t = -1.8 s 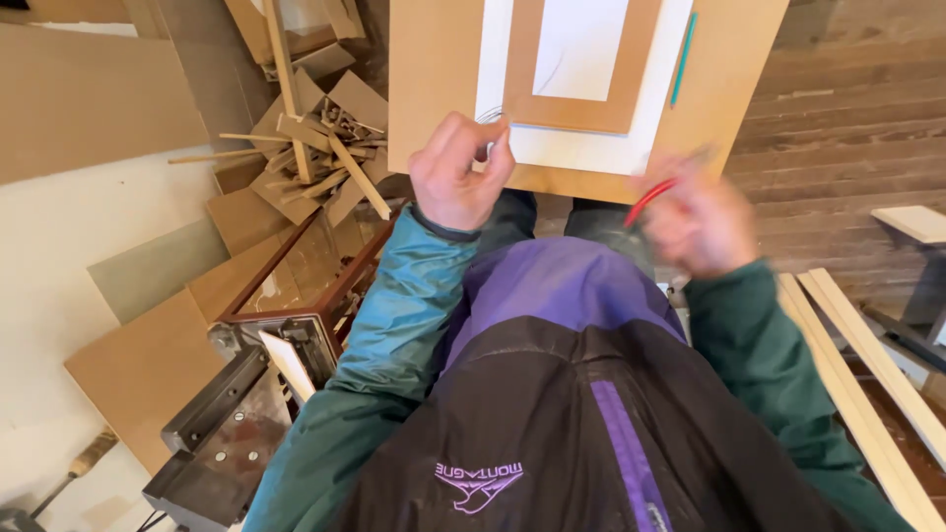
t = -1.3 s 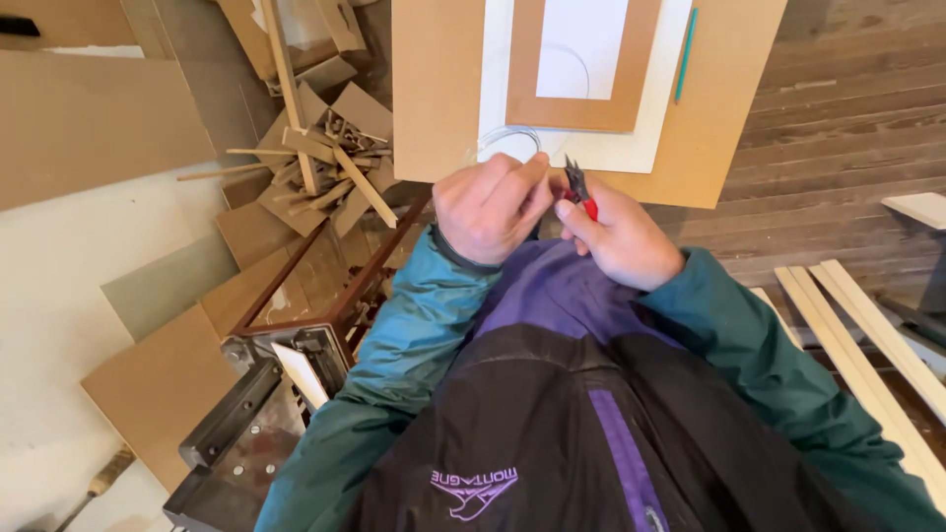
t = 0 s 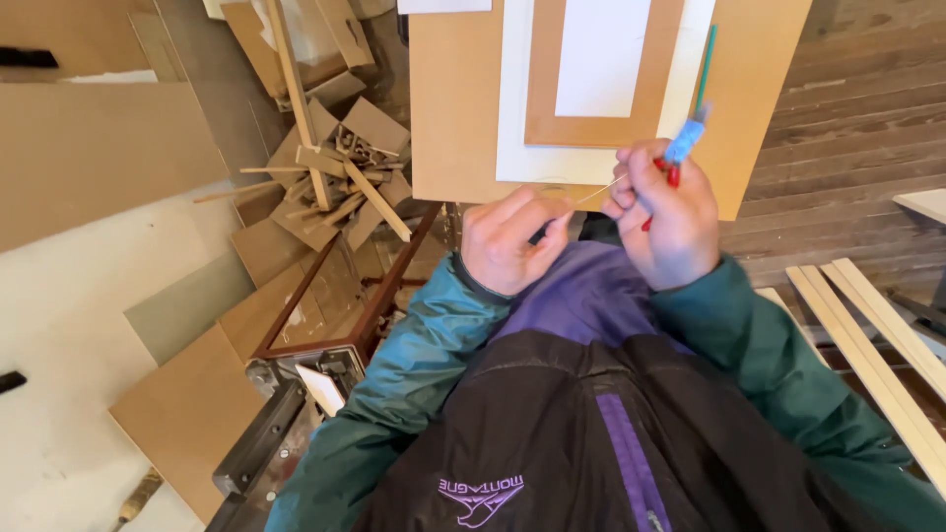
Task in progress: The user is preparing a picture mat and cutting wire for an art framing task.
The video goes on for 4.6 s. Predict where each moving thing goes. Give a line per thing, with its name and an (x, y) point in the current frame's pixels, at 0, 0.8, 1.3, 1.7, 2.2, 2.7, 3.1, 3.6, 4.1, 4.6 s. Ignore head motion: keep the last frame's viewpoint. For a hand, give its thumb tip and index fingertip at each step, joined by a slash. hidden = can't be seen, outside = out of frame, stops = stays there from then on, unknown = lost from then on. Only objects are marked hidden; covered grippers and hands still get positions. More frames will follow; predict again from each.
coil of thin wire: (541, 192) (615, 143) outside outside stops
single length of thin wire: (591, 195) (765, 147) (853, 122) (817, 143) (758, 176) (667, 224) (710, 273) (710, 260) (726, 252) (716, 243)
small red-handled round-nose pliers: (676, 157) (862, 159) (930, 125) (882, 128) (783, 187) (786, 228) (800, 230) (773, 237) (741, 235) (740, 260)
left hand: (559, 210)/(561, 203) (609, 93)/(619, 90) outside outside (765, 186)/(784, 165) (646, 226)/(641, 220) (687, 289)/(692, 285) (714, 281)/(709, 280) (708, 264)/(703, 270) (718, 259)/(708, 264)
right hand: (643, 157)/(622, 157) (858, 135)/(830, 142) (910, 111)/(892, 117) (872, 121)/(848, 110) (751, 198)/(756, 190) (763, 216)/(750, 211) (780, 216)/(743, 223) (729, 230)/(720, 241) (729, 244)/(706, 235) (724, 274)/(732, 247)

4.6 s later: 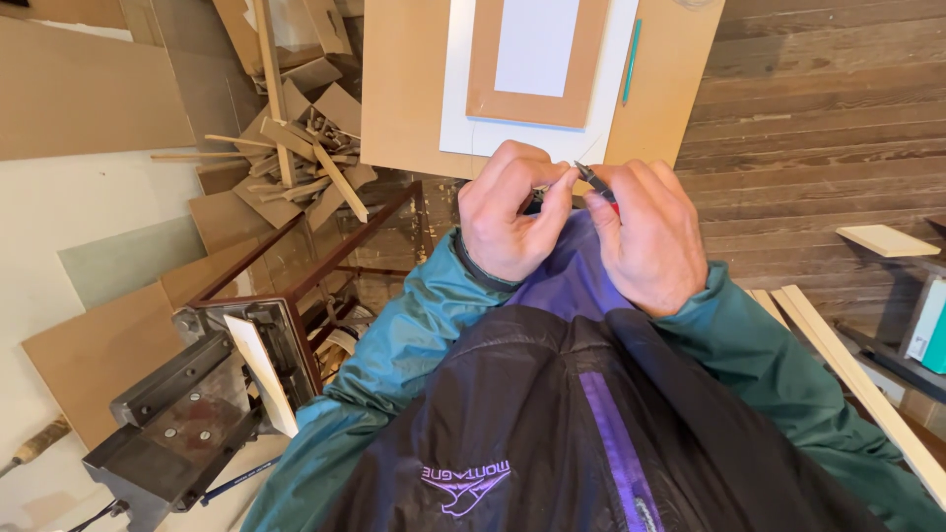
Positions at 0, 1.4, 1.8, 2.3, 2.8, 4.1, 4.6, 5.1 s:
single length of thin wire: (573, 163) (568, 157) (567, 153) (566, 151) (542, 159) (639, 70) (622, 115) (532, 15)
small red-handled round-nose pliers: (600, 186) (594, 177) (594, 174) (593, 173) (638, 147) (666, 113) (667, 142) (661, 168)
left hand: (571, 173)/(558, 173) (564, 166)/(553, 166) (561, 163)/(553, 159) (565, 161)/(553, 160) (514, 177)/(511, 174) (595, 122)/(617, 71) (621, 131)/(609, 97) (587, 150)/(580, 133)
right hand: (590, 201)/(592, 171) (589, 188)/(593, 168) (587, 188)/(591, 166) (587, 187)/(592, 165) (625, 159)/(637, 159) (661, 129)/(679, 111) (650, 158)/(675, 149) (639, 183)/(634, 205)

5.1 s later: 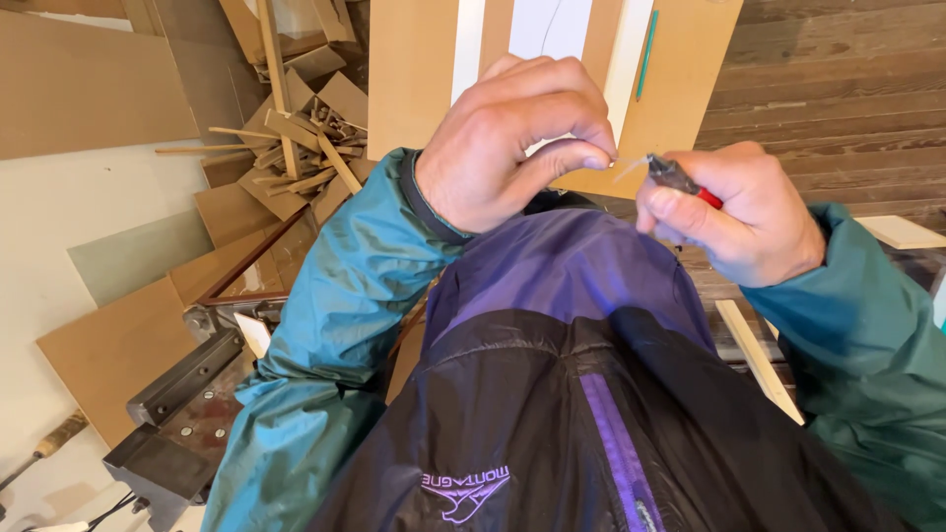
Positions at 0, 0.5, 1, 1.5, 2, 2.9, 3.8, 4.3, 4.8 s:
single length of thin wire: (553, 30) (649, 183) (532, 42) (515, 24) (566, 67) (609, 180) (616, 142) (454, 77) (581, 171)
small red-handled round-nose pliers: (680, 180) (671, 202) (657, 203) (663, 202) (667, 199) (636, 187) (632, 173) (639, 183) (603, 185)
left hand: (607, 170)/(600, 151) (635, 179)/(629, 177) (625, 188)/(624, 168) (646, 203)/(636, 171) (642, 183)/(635, 165) (598, 178)/(596, 171) (609, 161)/(591, 141) (577, 171)/(602, 132) (567, 193)/(572, 161)
right hand: (657, 196)/(650, 216) (661, 224)/(654, 257) (629, 213)/(621, 225) (641, 224)/(615, 237) (636, 210)/(628, 227) (615, 196)/(630, 201) (627, 191)/(609, 226) (630, 204)/(608, 226) (603, 198)/(596, 233)

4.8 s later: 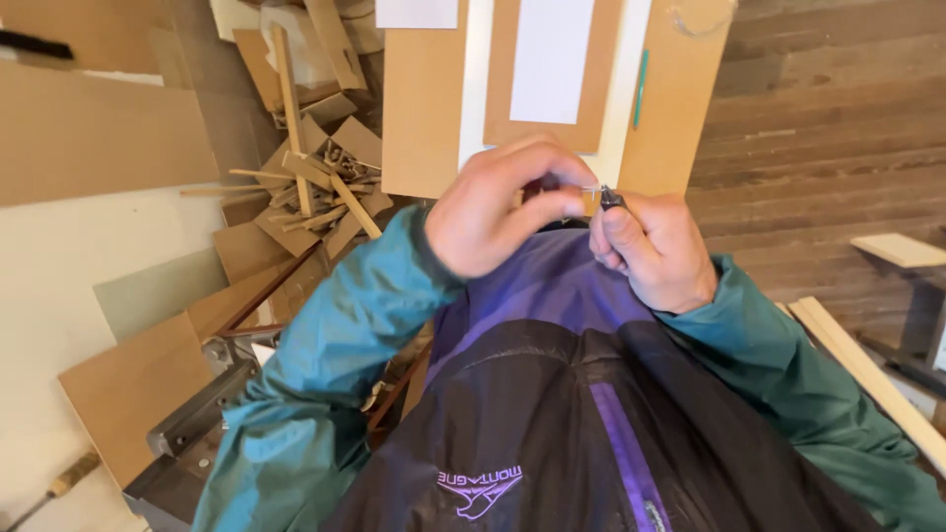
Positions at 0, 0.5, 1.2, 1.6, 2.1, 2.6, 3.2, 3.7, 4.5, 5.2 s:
single length of thin wire: (591, 189) (556, 142) (615, 236) (618, 213) (555, 215) (683, 199) (888, 153) (799, 102) (593, 4) outside
small red-handled round-nose pliers: (612, 202) (628, 239) (629, 244) (628, 229) (616, 242) (680, 218) (934, 180) (807, 147) (612, 74) outside
left hand: (580, 207)/(583, 179) (601, 234)/(602, 224) (610, 234)/(605, 234) (574, 236)/(602, 207) (591, 230)/(590, 224) (638, 209)/(682, 169) (910, 223)/(902, 170) (812, 176)/(763, 141) (627, 33)/(617, 70) outside
right hand: (612, 213)/(607, 248) (620, 252)/(604, 264) (624, 257)/(612, 267) (636, 250)/(611, 287) (605, 249)/(595, 265) (688, 237)/(641, 275) (942, 199)/(868, 236) (839, 163)/(791, 163) outside unknown

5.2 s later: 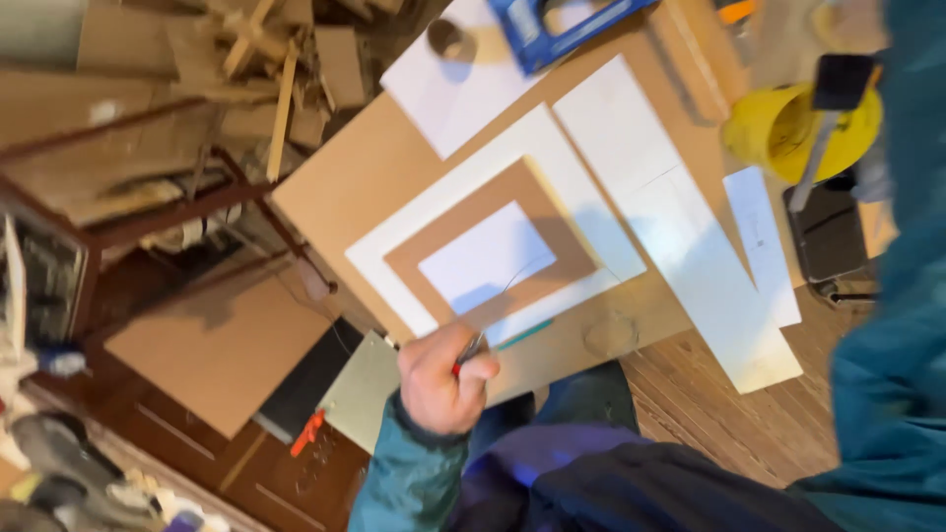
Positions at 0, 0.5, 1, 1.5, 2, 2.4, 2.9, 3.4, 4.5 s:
single length of thin wire: (535, 263) (478, 427) outside outside outside outside outside outside outside
small red-handled round-nose pliers: (467, 353) (368, 414) outside outside outside outside outside outside outside
large red-and-black flat-jaw pliers: hidden hidden (519, 505) outside outside outside outside outside outside
left hand: (496, 356)/(471, 351) (358, 441)/(397, 445) outside outside outside outside outside outside outside

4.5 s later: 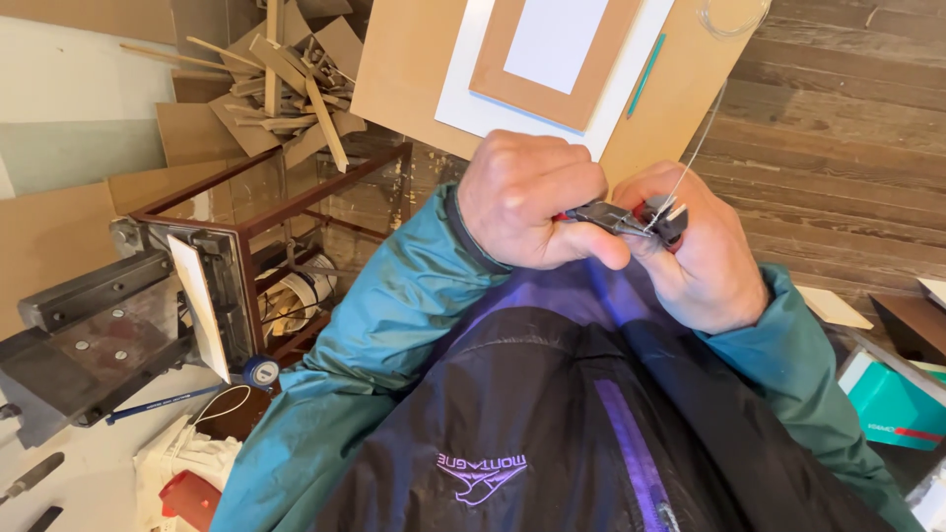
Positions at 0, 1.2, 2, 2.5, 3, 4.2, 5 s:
single length of thin wire: (707, 126) (696, 150) (696, 136) (697, 136) (703, 146) (813, 188) (813, 209)
large red-and-black flat-jaw pliers: (667, 223) (654, 226) (647, 232) (648, 235) (651, 225) (646, 149) (637, 163)
left hand: (628, 269)/(563, 207) (618, 255)/(562, 205) (615, 251)/(566, 203) (616, 253)/(566, 204) (615, 256)/(578, 216) (593, 199)/(612, 276) (570, 180)/(599, 267)
right hand: (614, 231)/(630, 213) (611, 239)/(623, 224) (609, 252)/(612, 225) (615, 261)/(611, 230) (607, 238)/(623, 225) (604, 125)/(632, 96) (601, 130)/(621, 131)

